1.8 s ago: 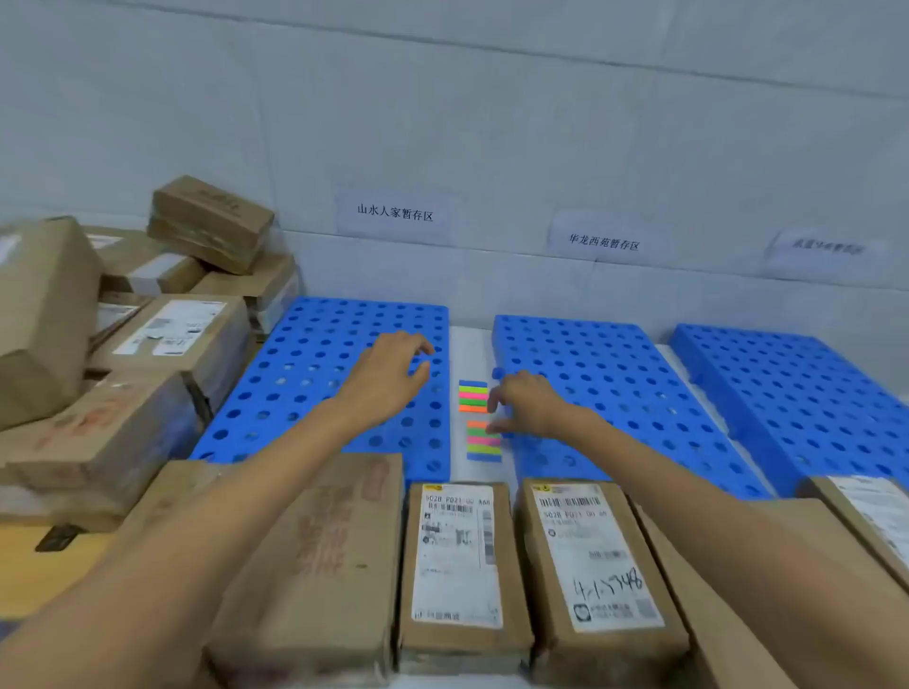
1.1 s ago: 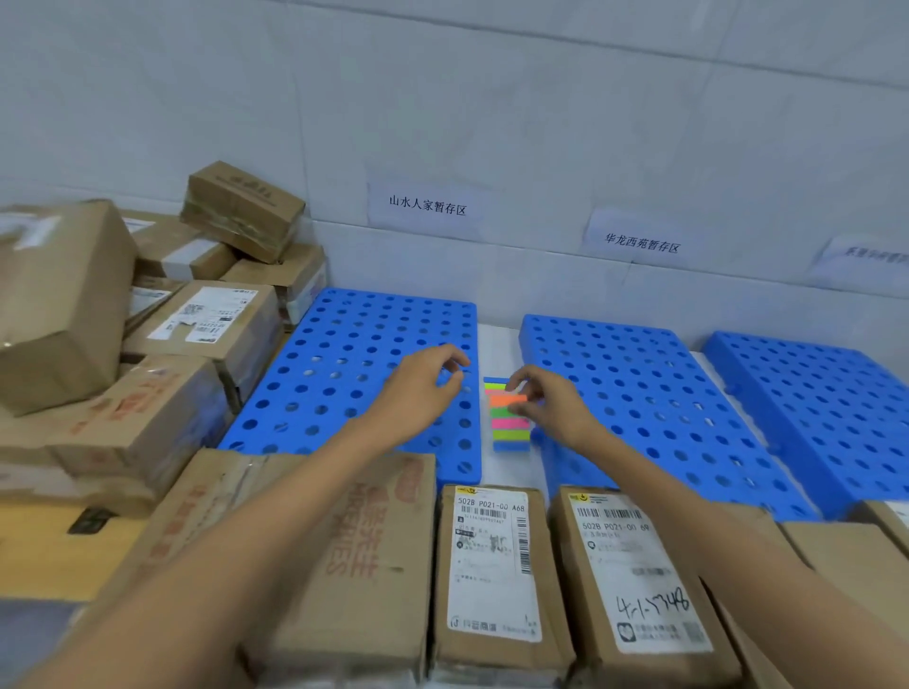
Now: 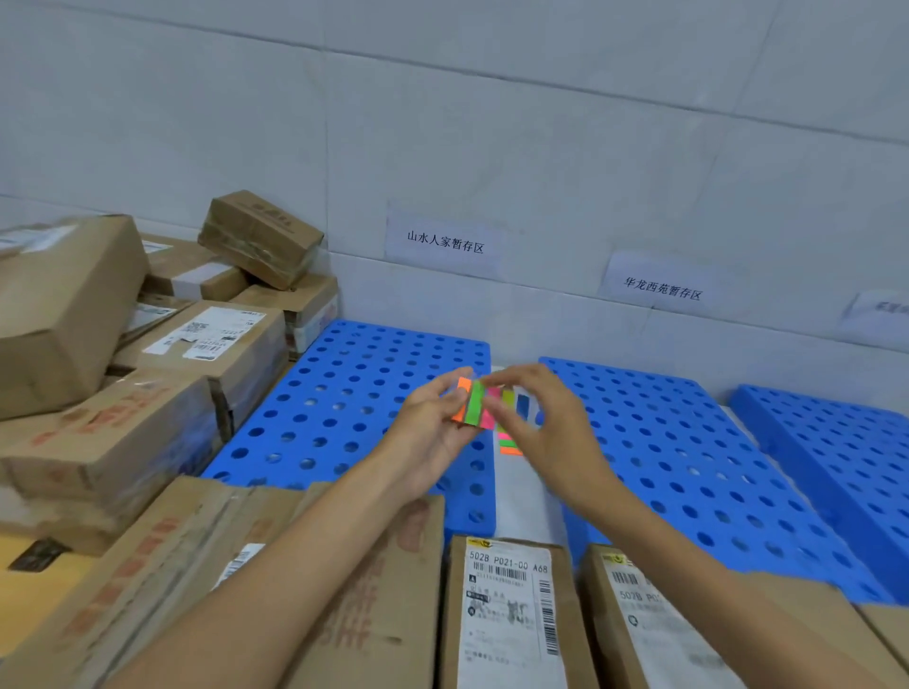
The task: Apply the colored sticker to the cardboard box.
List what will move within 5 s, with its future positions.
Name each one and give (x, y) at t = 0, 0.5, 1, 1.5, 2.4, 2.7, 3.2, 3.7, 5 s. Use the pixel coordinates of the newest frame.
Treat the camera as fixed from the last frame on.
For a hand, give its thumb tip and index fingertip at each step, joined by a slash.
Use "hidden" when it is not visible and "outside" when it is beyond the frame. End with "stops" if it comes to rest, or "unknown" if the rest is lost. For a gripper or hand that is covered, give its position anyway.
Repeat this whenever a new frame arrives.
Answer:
multicolored sticky tab pad: (491, 406) (527, 419) (529, 406) (511, 388) (479, 379) (482, 383) (478, 385) (428, 342) (34, 516)
left hand: (465, 384)/(481, 372) (499, 412)/(504, 408) (495, 406)/(504, 401) (500, 409)/(491, 416) (507, 401)/(518, 404) (510, 403)/(522, 407) (508, 404)/(520, 409) (463, 362)/(476, 369) outside/(125, 478)
right hand: (480, 402)/(481, 384) (522, 396)/(519, 370) (511, 405)/(526, 363) (515, 391)/(535, 344) (520, 383)/(524, 356) (516, 378)/(525, 377) (522, 375)/(521, 381) (477, 322)/(474, 326) (149, 451)/(132, 465)

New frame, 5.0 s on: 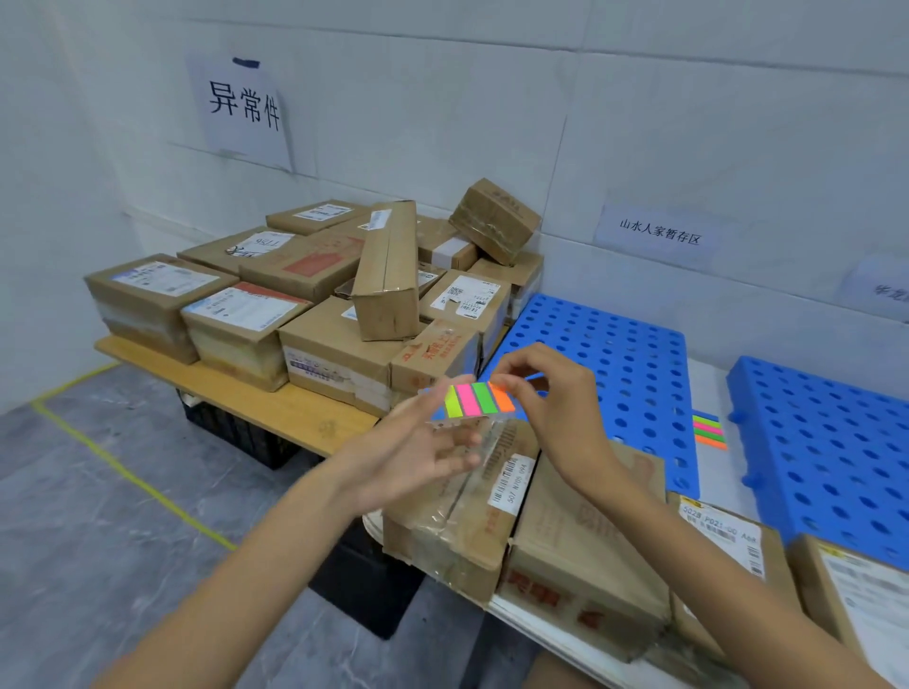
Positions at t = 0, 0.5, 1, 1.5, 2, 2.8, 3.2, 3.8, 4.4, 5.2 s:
multicolored sticky tab pad: (469, 401) (445, 441) (440, 463) (465, 475) (467, 473) (631, 436) (646, 450) (642, 452) (612, 429) (588, 441)
left hand: (461, 377)/(486, 390) (470, 405)/(478, 417) (458, 417)/(461, 428) (487, 433)/(488, 440) (494, 432)/(497, 438) (624, 416)/(629, 403) (646, 432)/(656, 423) (639, 436)/(648, 426) (605, 416)/(608, 402) (579, 427)/(581, 415)
right hand: (498, 377)/(495, 383) (462, 413)/(467, 412) (510, 450)/(517, 456) (509, 455)/(512, 464) (529, 433)/(521, 440) (662, 427)/(653, 404) (664, 434)/(670, 436) (678, 433)/(669, 438) (663, 448)/(659, 448) (615, 512)/(625, 490)

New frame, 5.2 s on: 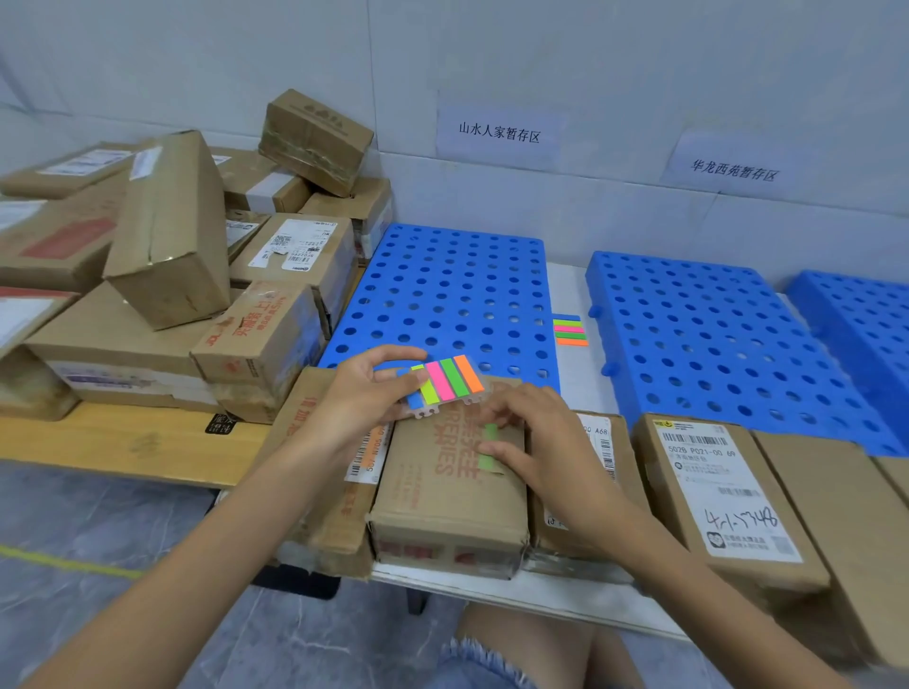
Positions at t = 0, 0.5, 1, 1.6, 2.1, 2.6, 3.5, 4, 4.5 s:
multicolored sticky tab pad: (440, 384) (496, 379) (584, 396) (570, 402) (550, 398) (582, 417) (687, 434) (664, 417) (706, 441)
left hand: (427, 372)/(429, 357) (473, 355)/(481, 340) (565, 366)/(571, 350) (573, 373)/(561, 359) (546, 368)/(540, 357) (592, 386)/(584, 368) (696, 403)/(689, 382) (665, 386)/(654, 371) (718, 410)/(709, 386)
right hand: (474, 450)/(479, 426) (555, 360)/(543, 337) (599, 374)/(589, 373) (597, 423)/(603, 423) (587, 456)/(588, 463) (652, 389)/(637, 373) (738, 444)/(745, 442) (742, 484)/(755, 486) (776, 420)/(765, 415)

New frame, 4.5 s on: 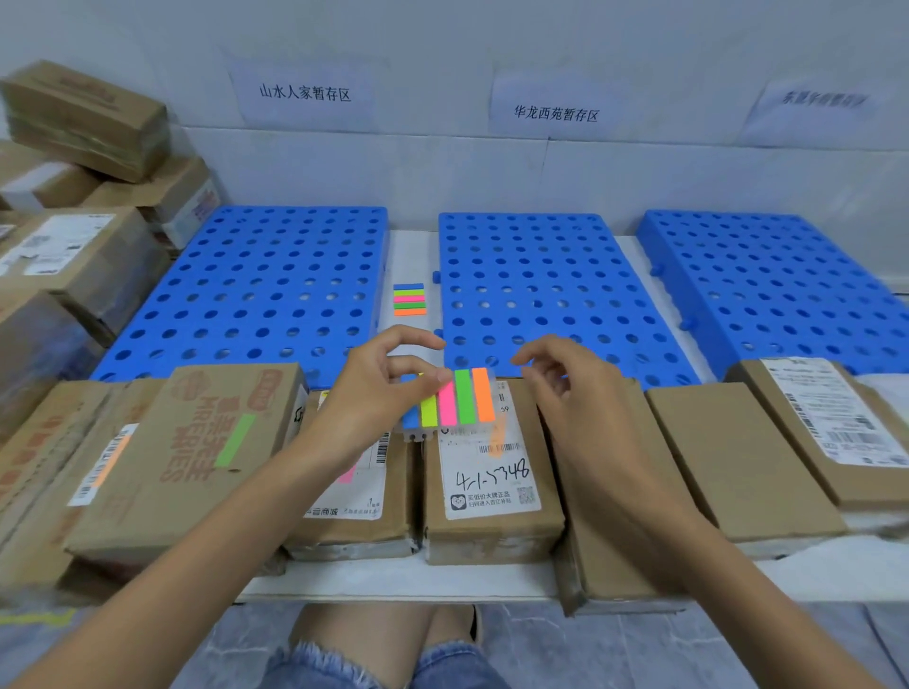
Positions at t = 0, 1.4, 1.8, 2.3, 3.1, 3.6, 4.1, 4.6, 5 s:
multicolored sticky tab pad: (447, 402) (524, 399) (557, 411) (575, 420) (636, 399) (651, 407) (645, 401) (636, 397) (628, 389)
green sticker strip: hidden (605, 460) (614, 478) (612, 470) stops
left hand: (455, 368)/(450, 344) (542, 358)/(547, 359) (576, 368)/(581, 369) (600, 384)/(602, 385) (636, 374)/(635, 344) (643, 385)/(648, 357) (638, 381)/(641, 352) (627, 378)/(626, 350) (621, 371)/(614, 341)
right hand: (526, 369)/(513, 366) (617, 443)/(624, 446) (613, 447)/(617, 453) (631, 411)/(632, 392) (651, 378)/(650, 364) (660, 380)/(665, 378) (658, 372)/(659, 375) (651, 371)/(646, 373) (652, 395)/(643, 395)

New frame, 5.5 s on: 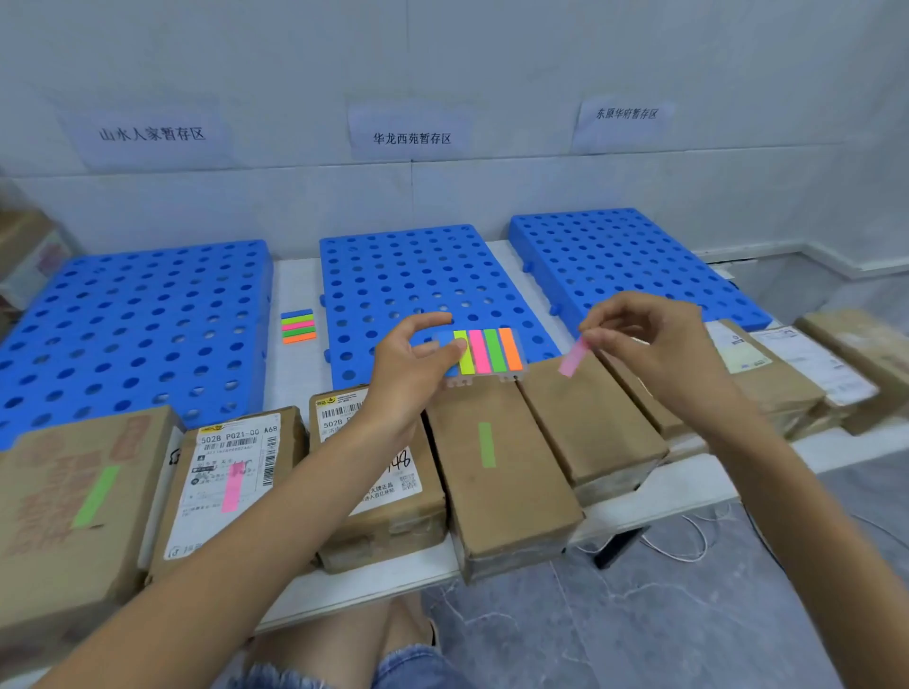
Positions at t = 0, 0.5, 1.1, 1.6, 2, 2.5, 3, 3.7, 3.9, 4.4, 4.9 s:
multicolored sticky tab pad: (479, 354) (507, 371) (539, 379) (569, 373) (615, 349) (633, 339) (640, 339) (645, 351) stops
pink sticker strip: (574, 357) (583, 401) stops
orange sticker strip: hidden hidden hidden hidden hidden (701, 364) (675, 375) hidden hidden hidden hidden
left hand: (467, 339)/(457, 316) (498, 355)/(489, 330) (532, 363)/(526, 336) (560, 355)/(555, 331) (601, 338)/(590, 320) (615, 332)/(609, 317) (626, 329)/(622, 313) (634, 336)/(624, 316) stops
right hand: (583, 336)/(581, 333) (576, 404)/(572, 377) (573, 364)/(565, 344) (598, 365)/(607, 359) (654, 366)/(661, 362) (707, 347)/(709, 346) (680, 359)/(681, 342) (670, 334)/(667, 322) (669, 332)/(672, 331) (665, 335)/(670, 340) (677, 330)/(678, 340)

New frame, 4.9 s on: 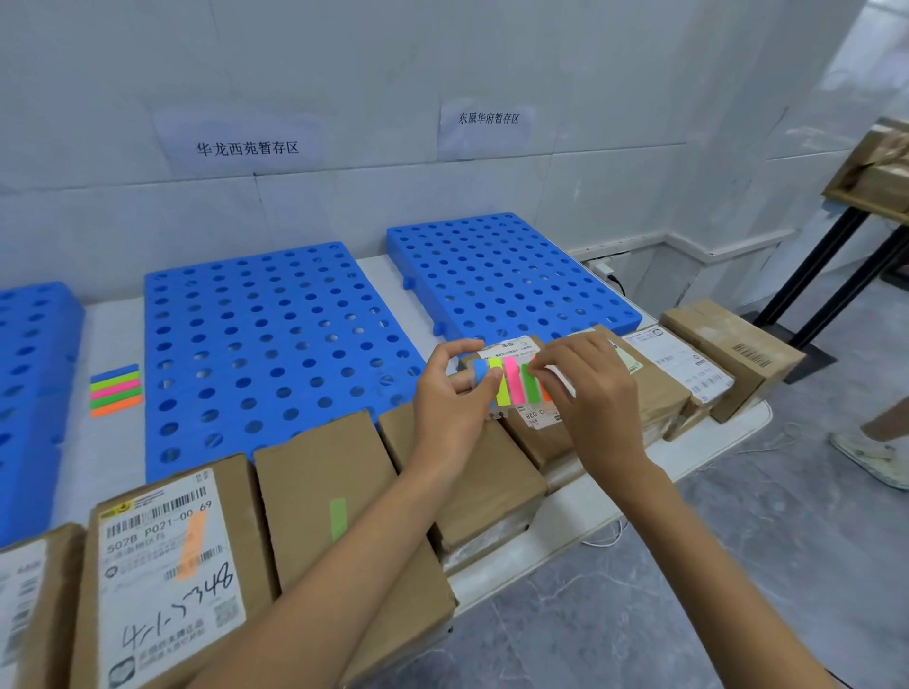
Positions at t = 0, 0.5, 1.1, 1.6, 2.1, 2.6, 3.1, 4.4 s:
multicolored sticky tab pad: (514, 382) (515, 383) (514, 384) (507, 378) (526, 357) (578, 342) (574, 346) (641, 343)
left hand: (498, 365)/(486, 347) (500, 366)/(489, 350) (498, 365)/(488, 346) (491, 365)/(479, 346) (509, 340)/(495, 321) (563, 328)/(551, 314) (561, 332)/(545, 315) (617, 327)/(614, 306)
right hand: (540, 355)/(544, 365) (543, 355)/(553, 372) (530, 358)/(531, 359) (536, 367)/(536, 370) (607, 371)/(605, 371) (627, 351)/(620, 362) (625, 352)/(619, 352) (647, 340)/(653, 344)

